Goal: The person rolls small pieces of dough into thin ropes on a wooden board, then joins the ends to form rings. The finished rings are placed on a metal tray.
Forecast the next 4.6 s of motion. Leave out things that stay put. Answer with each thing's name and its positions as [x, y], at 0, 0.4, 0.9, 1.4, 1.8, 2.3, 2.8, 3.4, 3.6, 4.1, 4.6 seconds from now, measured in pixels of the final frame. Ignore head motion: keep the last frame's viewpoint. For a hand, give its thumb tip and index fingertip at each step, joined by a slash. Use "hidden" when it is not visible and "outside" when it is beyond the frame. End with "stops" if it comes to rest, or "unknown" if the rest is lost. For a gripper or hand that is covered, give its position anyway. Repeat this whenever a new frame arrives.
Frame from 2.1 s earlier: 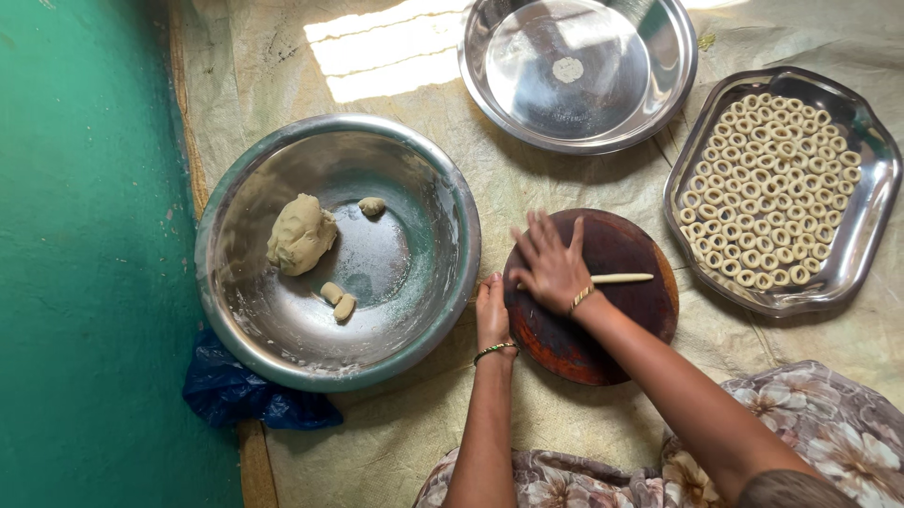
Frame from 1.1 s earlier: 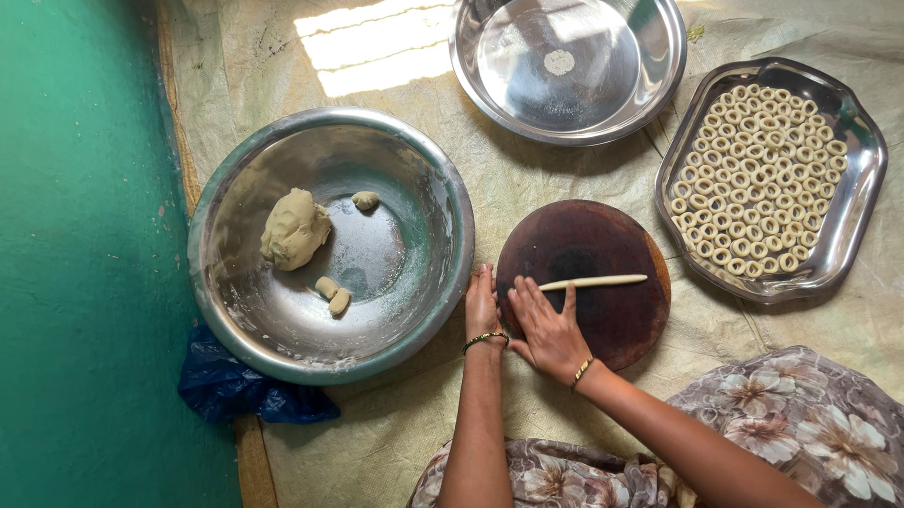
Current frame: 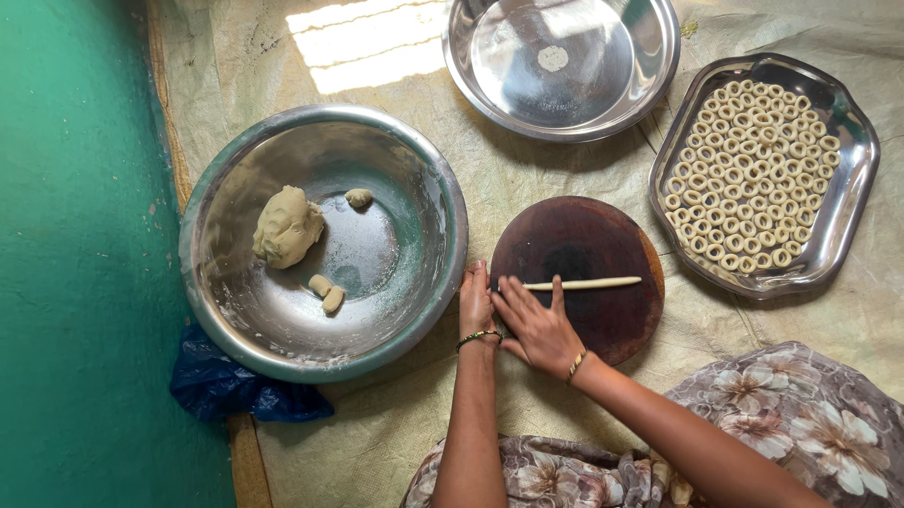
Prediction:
thin dough rope: [568, 285] [568, 269] [567, 273] [567, 267] [568, 269] [572, 284] [566, 261] [572, 299] [572, 294] [571, 268] [573, 305]
right hand: [497, 344]/[496, 290] [515, 328]/[527, 273] [520, 336]/[533, 283] [520, 329]/[533, 273] [537, 315]/[552, 263] [542, 350]/[558, 293] [549, 285]/[567, 234] [567, 366]/[581, 310] [572, 348]/[589, 294] [564, 293]/[580, 243] [590, 372]/[603, 317]

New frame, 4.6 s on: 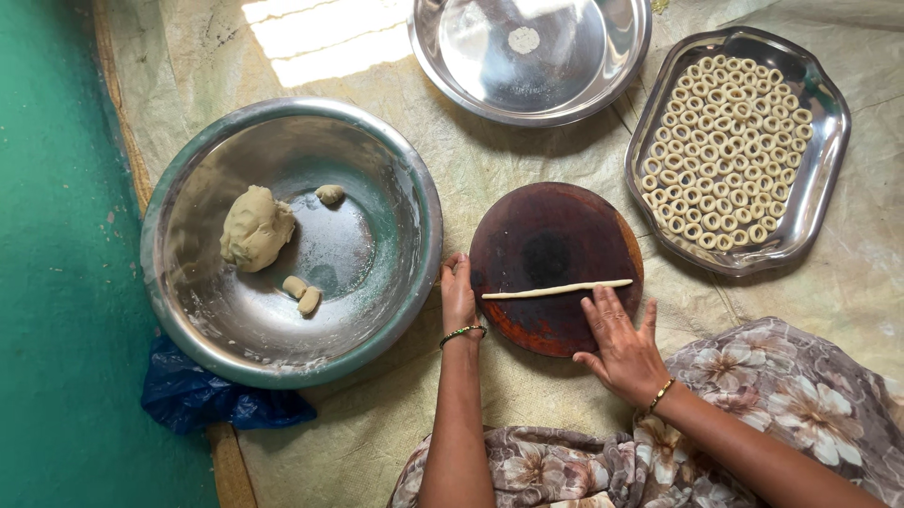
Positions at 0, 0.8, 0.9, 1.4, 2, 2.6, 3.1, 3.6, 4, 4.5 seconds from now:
thin dough rope: [557, 289] [555, 271] [556, 281] [558, 280] [554, 278] [551, 272] [549, 271] [554, 289] [545, 238] [554, 287]
right hand: [576, 355]/[586, 299] [576, 315]/[588, 260] [581, 337]/[591, 280] [578, 256]/[593, 212] [571, 259]/[580, 214] [541, 247]/[555, 200] [536, 248]/[544, 200] [515, 300]/[525, 250] [502, 198]/[517, 152] [515, 301]/[522, 249]

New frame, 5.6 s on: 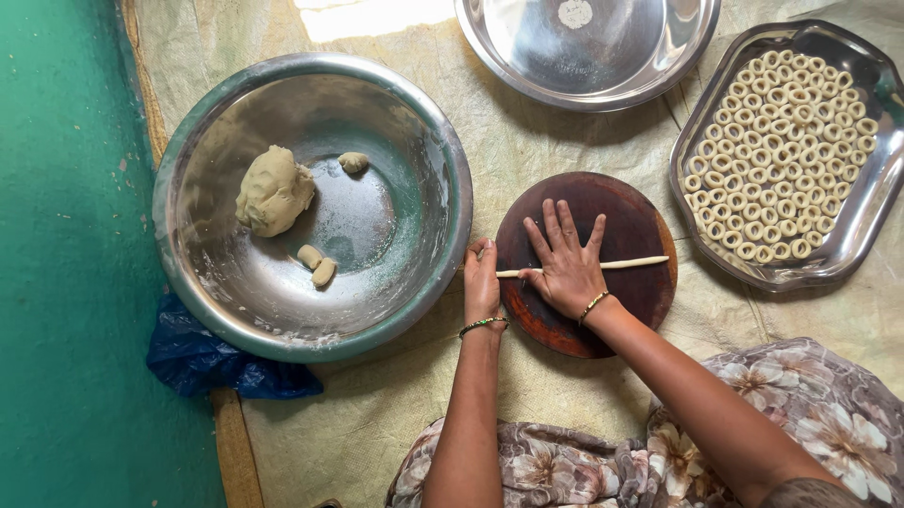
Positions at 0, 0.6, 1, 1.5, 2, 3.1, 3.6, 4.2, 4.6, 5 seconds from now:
thin dough rope: [582, 267] [581, 245] [584, 266] [583, 267] [582, 247] [584, 264] [584, 256] [584, 271] [580, 233] [586, 262]
right hand: [518, 269]/[528, 215] [496, 228]/[506, 177] [506, 283]/[510, 226] [503, 337]/[511, 278] [500, 315]/[505, 255] [508, 340]/[511, 285] [541, 311]/[557, 255] [556, 348]/[567, 289] [546, 264]/[561, 209] [558, 328]/[574, 270]

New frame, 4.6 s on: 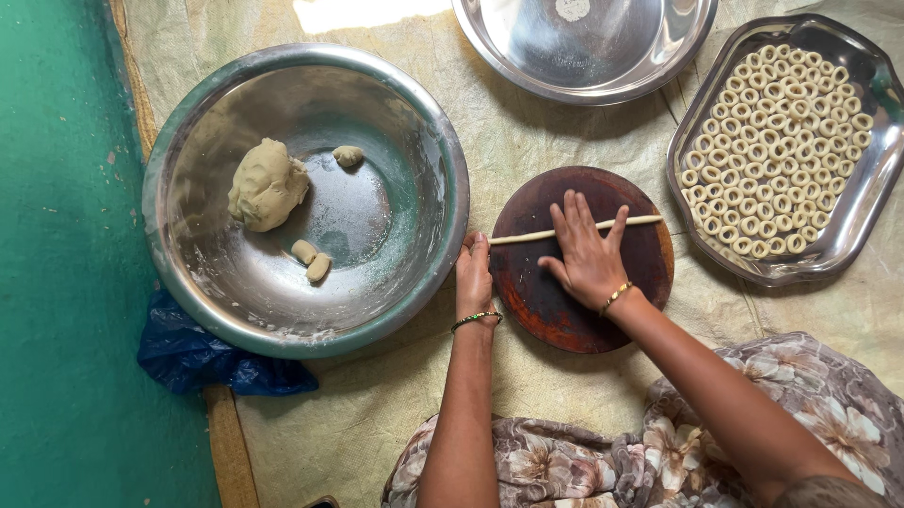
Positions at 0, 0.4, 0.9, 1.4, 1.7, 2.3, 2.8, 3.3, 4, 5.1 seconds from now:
thin dough rope: [575, 230] [581, 259] [577, 254] [578, 264] [579, 274] [578, 251] [578, 281] [577, 236] [580, 280] [578, 285]
right hand: [541, 261]/[556, 206] [553, 325]/[569, 267] [565, 295]/[585, 242] [565, 321]/[582, 266] [585, 333]/[605, 278] [581, 285]/[604, 233] [602, 342]/[623, 285] [594, 247]/[617, 196] [626, 334]/[646, 280] [634, 343]/[666, 288]

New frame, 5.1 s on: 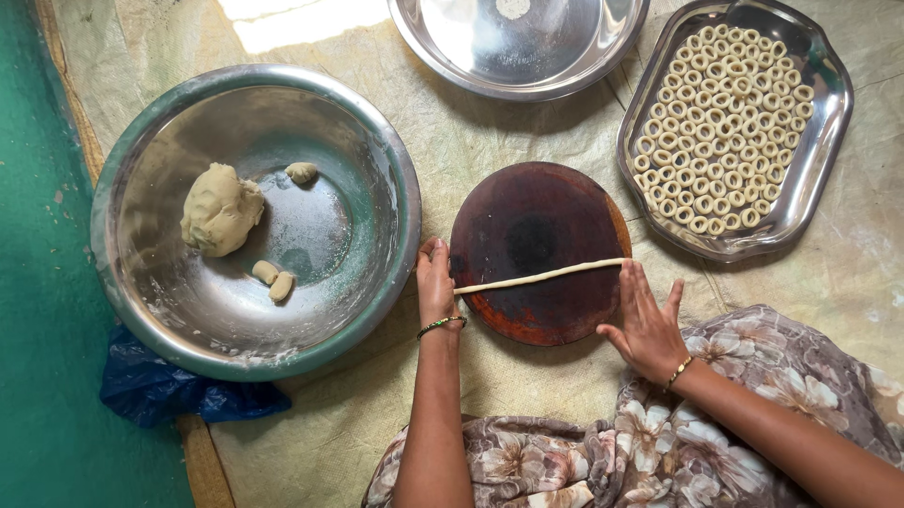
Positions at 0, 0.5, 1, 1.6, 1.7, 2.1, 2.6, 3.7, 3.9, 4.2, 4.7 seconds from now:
thin dough rope: [542, 275] [539, 243] [544, 272] [538, 233] [539, 240] [546, 252] stops
right hand: [601, 325]/[625, 270] [600, 265]/[624, 209] [603, 327]/[622, 270] [594, 266]/[618, 211] [593, 282]/[617, 227] [589, 311]/[611, 256] [564, 299]/[583, 242] [566, 321]/[575, 264] [524, 338]/[532, 278] [470, 337]/[473, 272] [468, 336]/[470, 274]

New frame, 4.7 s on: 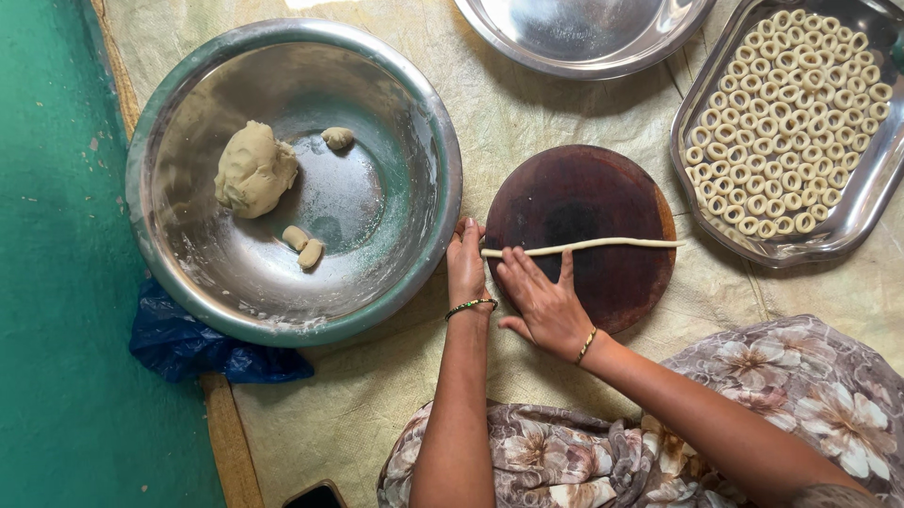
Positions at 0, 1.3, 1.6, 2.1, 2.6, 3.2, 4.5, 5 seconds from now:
thin dough rope: [582, 244] [579, 247] [580, 228] [578, 241] [579, 234] [580, 213] [581, 244] [582, 226]
right hand: [496, 321]/[504, 259] [510, 322]/[523, 261] [516, 276]/[536, 217] [525, 307]/[541, 245] [541, 296]/[562, 234] [533, 250]/[556, 192] [563, 313]/[583, 256] [573, 262]/[600, 208]

